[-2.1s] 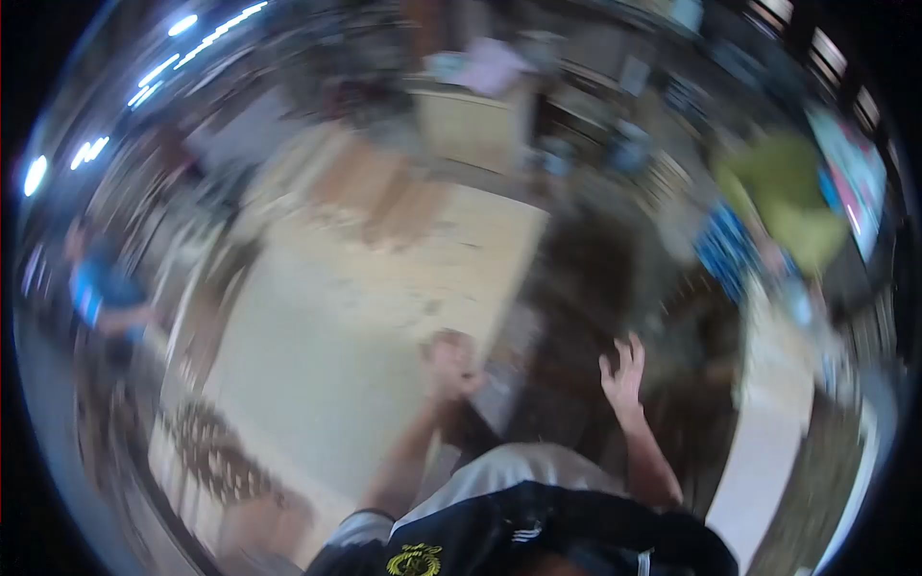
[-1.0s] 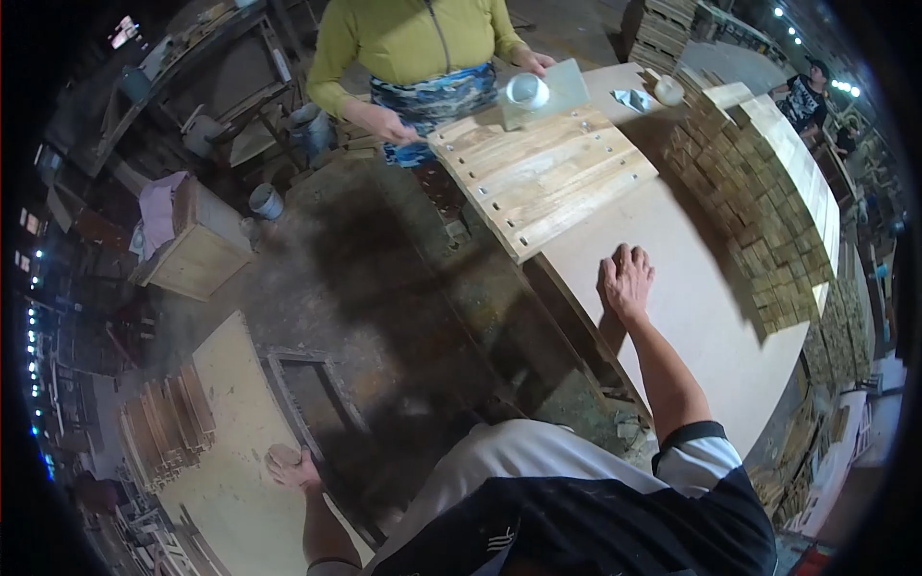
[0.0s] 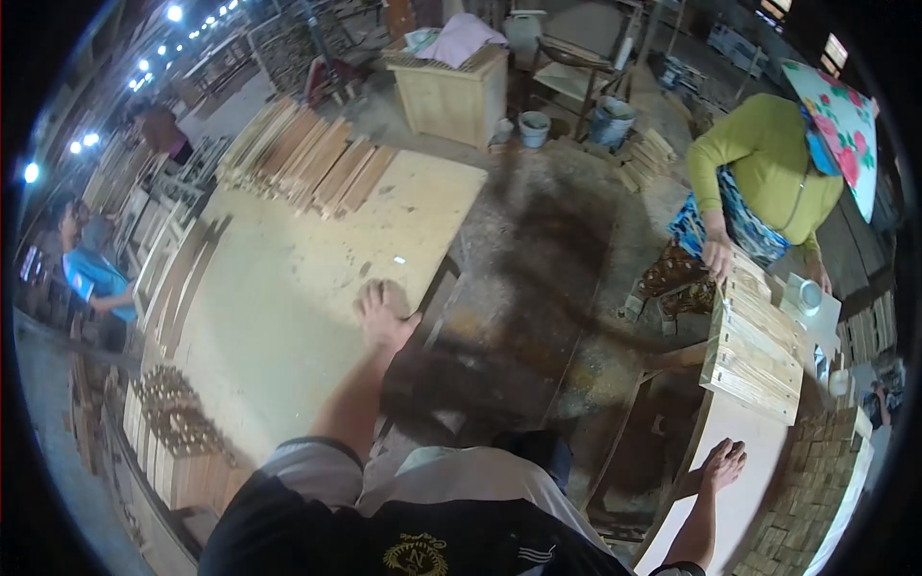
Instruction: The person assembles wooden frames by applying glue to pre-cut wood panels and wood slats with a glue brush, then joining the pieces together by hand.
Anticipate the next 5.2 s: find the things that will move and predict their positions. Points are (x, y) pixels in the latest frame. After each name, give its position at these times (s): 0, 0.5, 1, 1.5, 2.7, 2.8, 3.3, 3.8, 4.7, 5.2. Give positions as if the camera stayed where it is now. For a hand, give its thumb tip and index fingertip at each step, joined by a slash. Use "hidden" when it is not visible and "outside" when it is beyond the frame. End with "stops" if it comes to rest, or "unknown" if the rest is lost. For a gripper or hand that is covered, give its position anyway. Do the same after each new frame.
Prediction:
left hand: (416, 316)/(385, 282) (409, 331)/(376, 296) (405, 339)/(372, 304) (407, 335)/(374, 300) (409, 333)/(374, 296) (410, 333)/(377, 296) (407, 331)/(373, 295) (410, 327)/(376, 292) (422, 309)/(390, 272) (427, 303)/(401, 267)
right hand: (729, 442)/(742, 444) (730, 447)/(740, 449) (710, 457)/(721, 453) (722, 454)/(731, 451) (731, 453)/(736, 461) (733, 454)/(737, 462) (731, 451)/(734, 460) (726, 452)/(734, 457) (735, 433)/(740, 436) (739, 424)/(750, 428)

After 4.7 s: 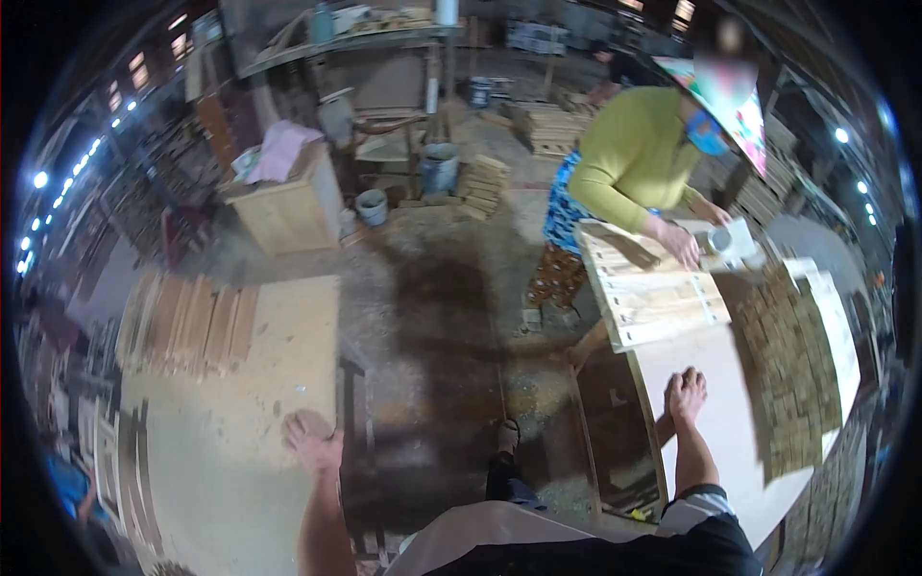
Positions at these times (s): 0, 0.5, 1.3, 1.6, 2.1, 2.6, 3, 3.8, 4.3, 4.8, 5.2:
left hand: (340, 433)/(297, 414) (342, 426)/(304, 405) (344, 420)/(305, 404) (354, 411)/(312, 395) (344, 422)/(304, 405) (341, 433)/(298, 414) (328, 461)/(281, 438) stops
right hand: (680, 377)/(687, 375) (680, 367)/(692, 362) (684, 359)/(691, 357) (686, 359)/(697, 356) (684, 362)/(695, 359) (685, 387)/(693, 380) (692, 402)/(706, 394) stops

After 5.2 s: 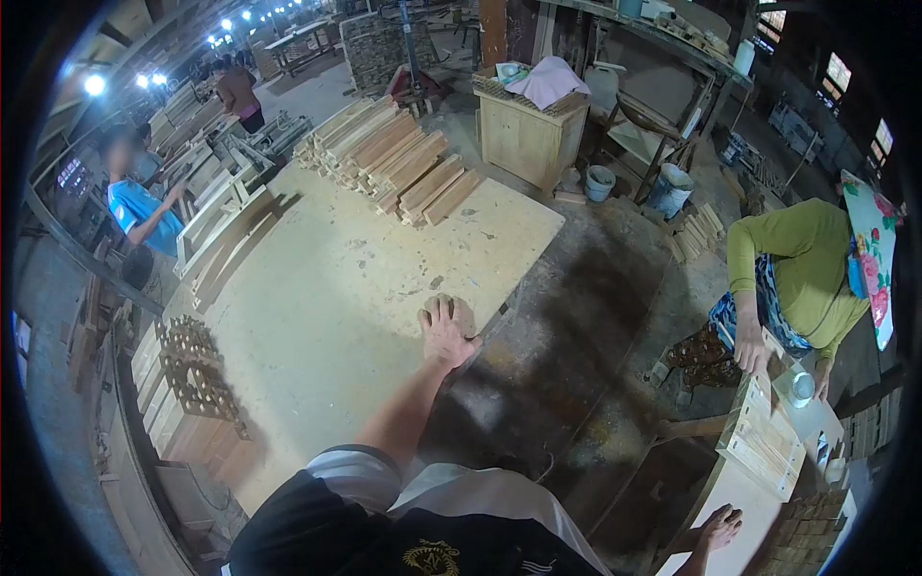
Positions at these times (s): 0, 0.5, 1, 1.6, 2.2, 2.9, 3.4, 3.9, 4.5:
right hand: (731, 507)/(739, 512) (718, 524)/(731, 526) (744, 485)/(750, 491) stops

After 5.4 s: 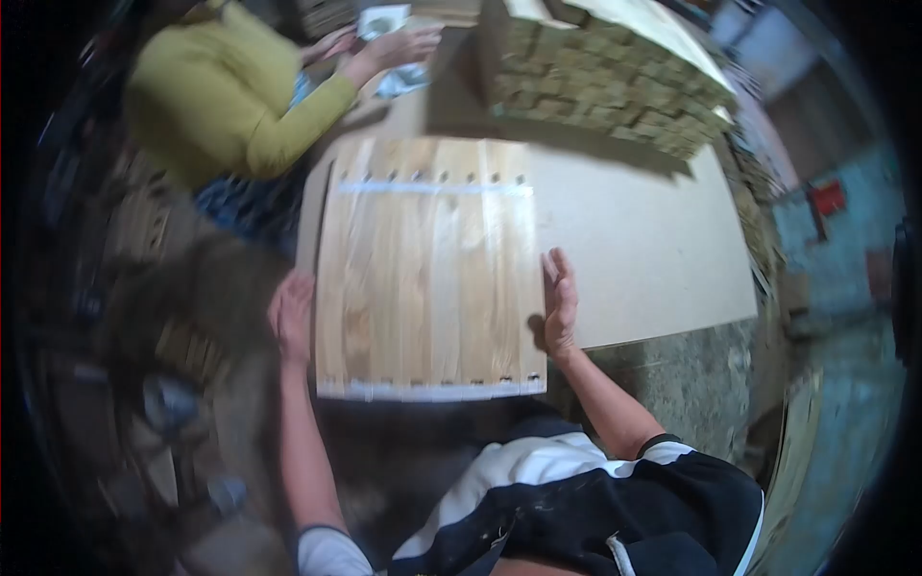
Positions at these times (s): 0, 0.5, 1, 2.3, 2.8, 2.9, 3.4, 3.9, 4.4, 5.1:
bunch of glued wooden slats with mortise holes: (429, 266) (434, 275) (489, 392) outside outside outside outside outside stops
left hand: (284, 293)/(294, 272) (296, 296)/(305, 278) (485, 570)/(441, 547) outside outside outside outside outside outside unknown
right hand: (566, 280)/(559, 253) (563, 266)/(545, 257) (648, 382)/(601, 363) outside outside outside outside outside outside outside

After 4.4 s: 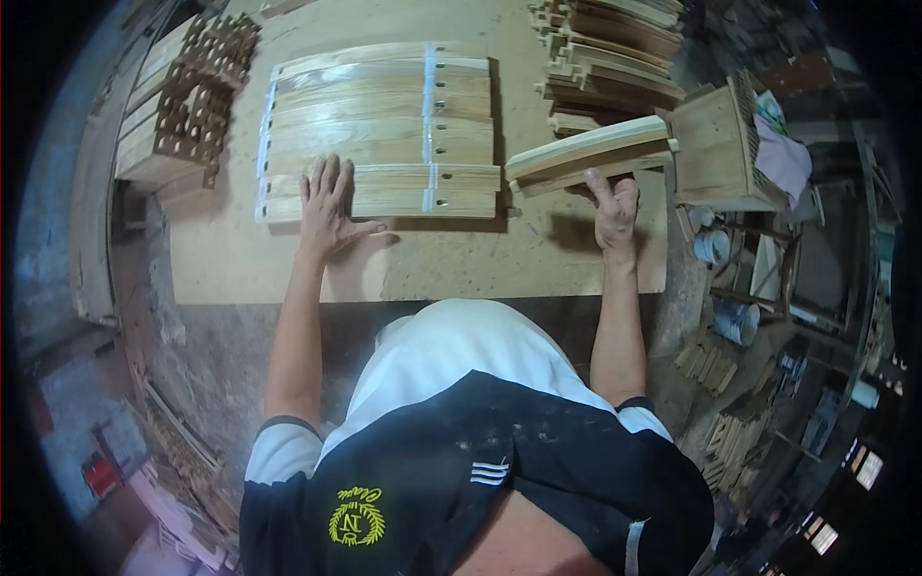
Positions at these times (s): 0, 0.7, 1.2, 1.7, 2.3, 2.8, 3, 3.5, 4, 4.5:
narrow wooden rail with tenons: (591, 156) (429, 176) (431, 176) (426, 198) (407, 204) stops
wide wooden rail with tenons: (184, 187) (184, 187) (184, 187) (184, 187) (165, 216) (167, 231) (185, 246) (214, 202) (209, 218) (204, 191)
left hand: (381, 222)/(348, 161) (462, 165)/(432, 136) (448, 180)/(416, 164) (369, 257)/(326, 191) (159, 234)/(136, 250) (147, 256)/(153, 251) (163, 291)/(165, 273) (175, 272)/(163, 237) (152, 217)/(144, 207) (139, 191)/(153, 179)
right hand: (589, 169)/(581, 164) (460, 207)/(455, 221) (435, 211)/(429, 195) (412, 253)/(425, 250) (258, 288)/(264, 278) (200, 301)/(204, 291) (189, 286)/(194, 276) (159, 257)/(172, 213) (166, 256)/(185, 240) (192, 239)/(196, 214)

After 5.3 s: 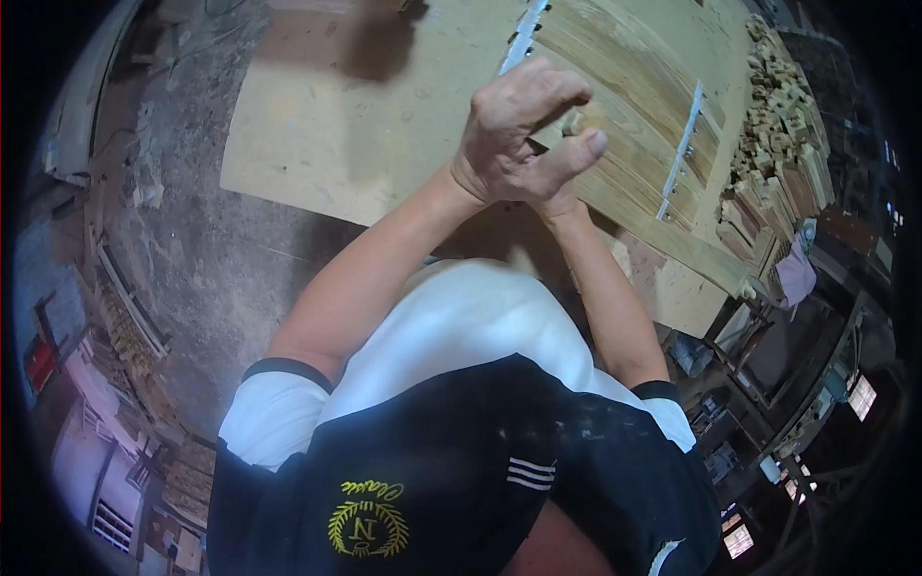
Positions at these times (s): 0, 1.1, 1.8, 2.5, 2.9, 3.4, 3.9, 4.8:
narrow wooden rail with tenons: (699, 256) (699, 256) (699, 256) (699, 256) (699, 256) (699, 256) (711, 258) (716, 302)
wide wooden rail with tenons: (565, 130) (532, 145) (532, 145) hidden hidden hidden hidden hidden
long curved wooden slat: hidden (634, 195) (741, 213) (751, 224) (782, 258) (817, 363) (800, 346) (801, 382)
left hand: (598, 140)/(583, 101) (522, 82)/(521, 112) (457, 176)/(580, 81) (683, 122)/(662, 54) (702, 152)/(692, 81) (813, 369)/(849, 331) (783, 350)/(796, 321) (796, 397)/(779, 347)
right hand: (492, 146)/(512, 132) (728, 262)/(717, 247) (824, 302)/(812, 290) (803, 293)/(804, 285) (805, 304)/(805, 292) (776, 339)/(789, 314) (755, 320)/(777, 304) (762, 363)/(780, 348)

